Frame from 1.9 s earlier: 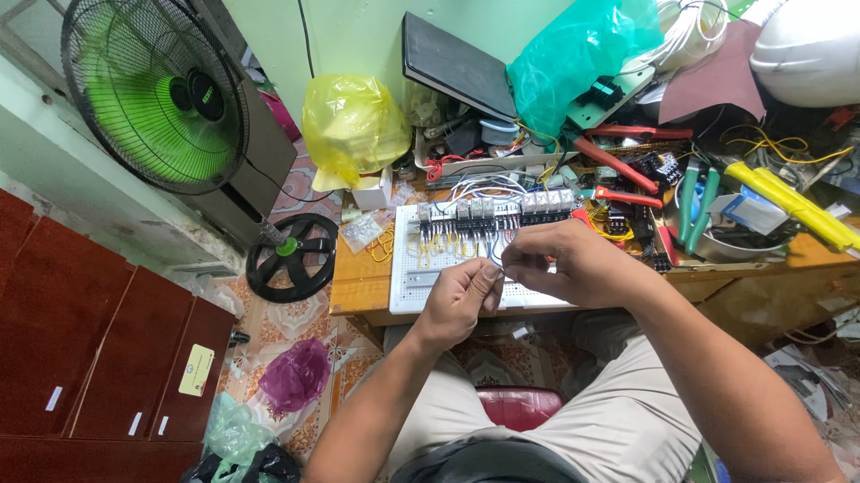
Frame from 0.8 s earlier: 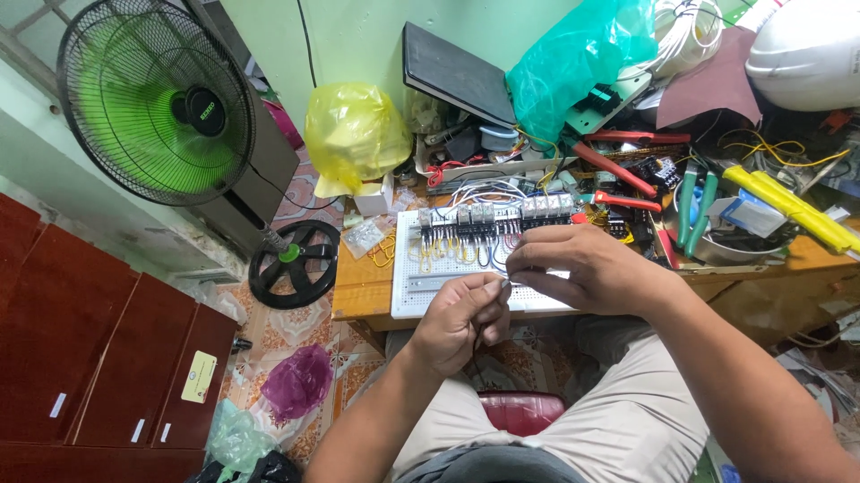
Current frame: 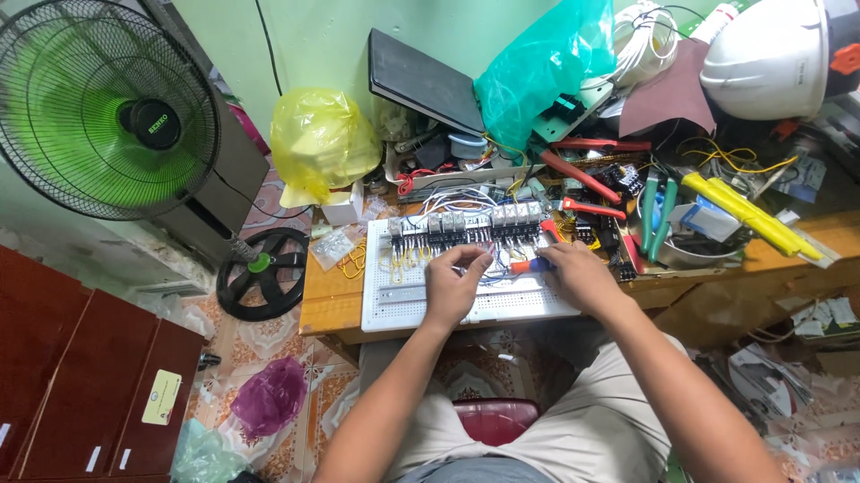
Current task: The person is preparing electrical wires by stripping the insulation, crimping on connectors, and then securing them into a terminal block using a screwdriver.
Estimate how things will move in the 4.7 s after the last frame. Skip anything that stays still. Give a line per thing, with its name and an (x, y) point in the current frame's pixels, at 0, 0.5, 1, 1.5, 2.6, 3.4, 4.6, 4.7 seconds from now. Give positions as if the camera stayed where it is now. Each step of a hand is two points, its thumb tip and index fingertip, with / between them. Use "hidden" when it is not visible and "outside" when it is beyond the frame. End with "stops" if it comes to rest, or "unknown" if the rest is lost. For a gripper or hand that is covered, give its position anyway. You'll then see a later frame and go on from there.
blue and orange screwdriver: (529, 266) (587, 233) (573, 215) (566, 204) (550, 200) (530, 200) stops
thin dark wire with white ends: (485, 284) (501, 315) (516, 312) (517, 315) (540, 310) (545, 318) stops
left hand: (496, 256)/(489, 254) (504, 243)/(501, 248) (513, 255)/(511, 267) (514, 251)/(511, 263) (529, 252)/(531, 265) stops
right hand: (549, 274)/(539, 255) (581, 244)/(582, 223) (568, 226)/(568, 202) (552, 215)/(559, 197) (542, 210)/(544, 192) (532, 207)/(532, 199) stops

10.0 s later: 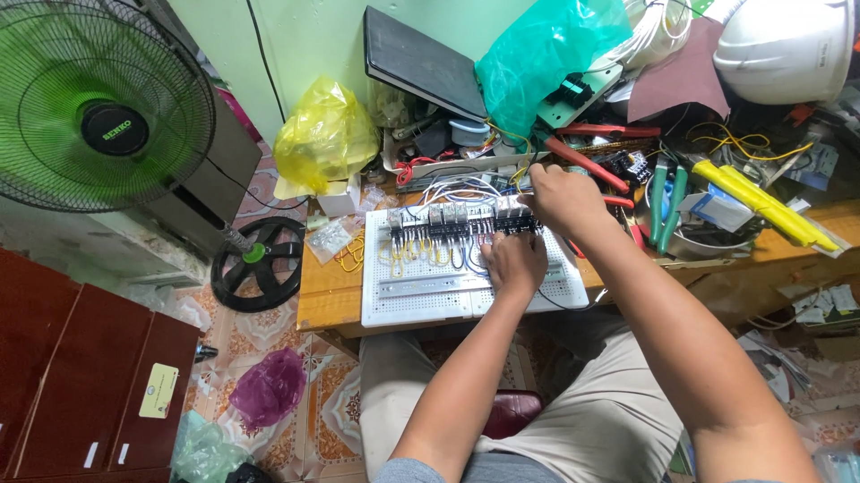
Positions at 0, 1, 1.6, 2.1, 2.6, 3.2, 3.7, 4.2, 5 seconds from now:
blue and orange screwdriver: (529, 189) (539, 192) (529, 193) (533, 192) (550, 180) (522, 283) (564, 274) (566, 277) (534, 274)
thin dark wire with white ends: (554, 303) hidden (541, 264) (534, 268) (524, 267) (507, 265) (524, 272) (526, 273) (501, 272)
left hand: (534, 240)/(535, 250) (537, 241)/(538, 250) (595, 315)/(584, 300) (581, 305)/(576, 306) (503, 250)/(502, 249) (491, 262)/(492, 261) (525, 281)/(528, 284) (527, 281)/(527, 282) (469, 249)/(467, 250)
right hand: (527, 199)/(538, 185) (542, 211)/(544, 192) (537, 206)/(543, 195) (535, 210)/(544, 191) (539, 200)/(542, 174) (508, 290)/(503, 279) (538, 275)/(533, 266) (543, 274)/(540, 276) (527, 278)/(518, 263)

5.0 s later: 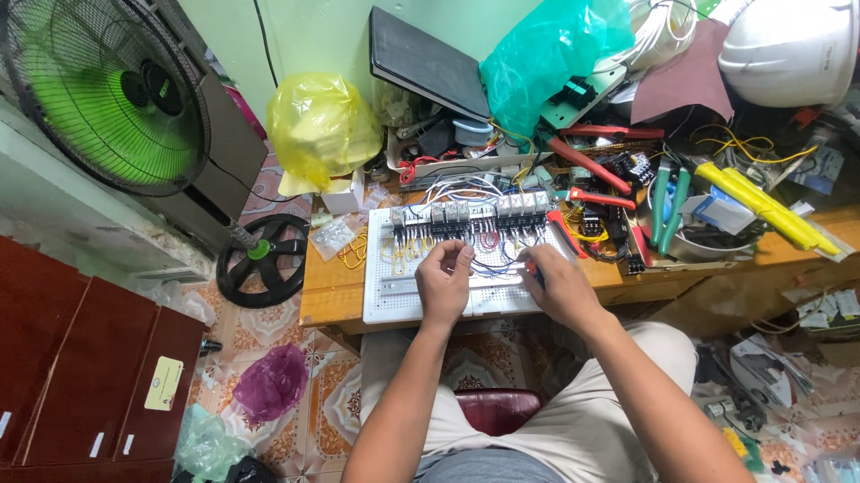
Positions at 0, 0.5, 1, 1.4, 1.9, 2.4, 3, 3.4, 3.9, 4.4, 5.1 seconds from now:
blue and orange screwdriver: (533, 272) (535, 272) (547, 266) (552, 246) (519, 202) (481, 190) (476, 193) (468, 195) (459, 202) (459, 191) (458, 190)
right hand: (526, 276)/(518, 261) (527, 273)/(519, 266) (534, 268)/(529, 261) (526, 244)/(529, 227) (502, 207)/(494, 177) (463, 193)/(459, 172) (459, 195)/(456, 179) (462, 207)/(456, 187) (445, 212)/(452, 196) (449, 199)/(463, 192) (452, 193)/(458, 191)

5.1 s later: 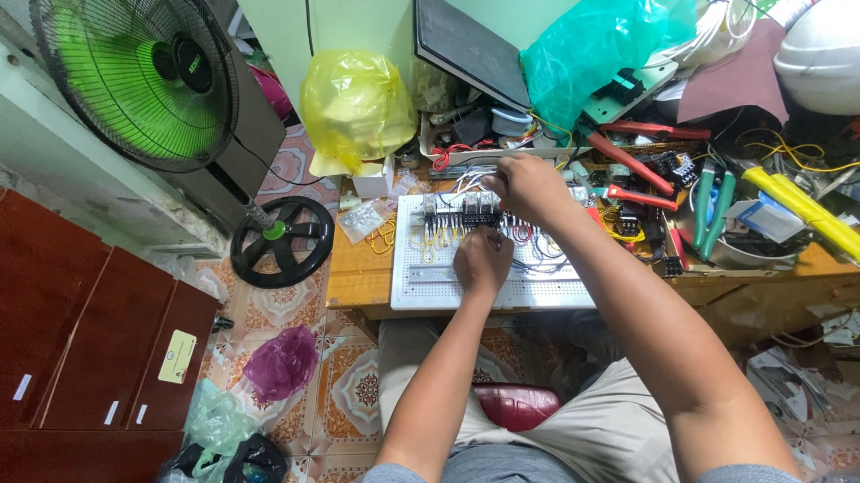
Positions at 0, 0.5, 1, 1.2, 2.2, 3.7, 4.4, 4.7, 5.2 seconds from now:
right hand: (494, 182)/(499, 180) (500, 195)/(497, 172) (495, 189)/(493, 179) (495, 200)/(489, 178) stops

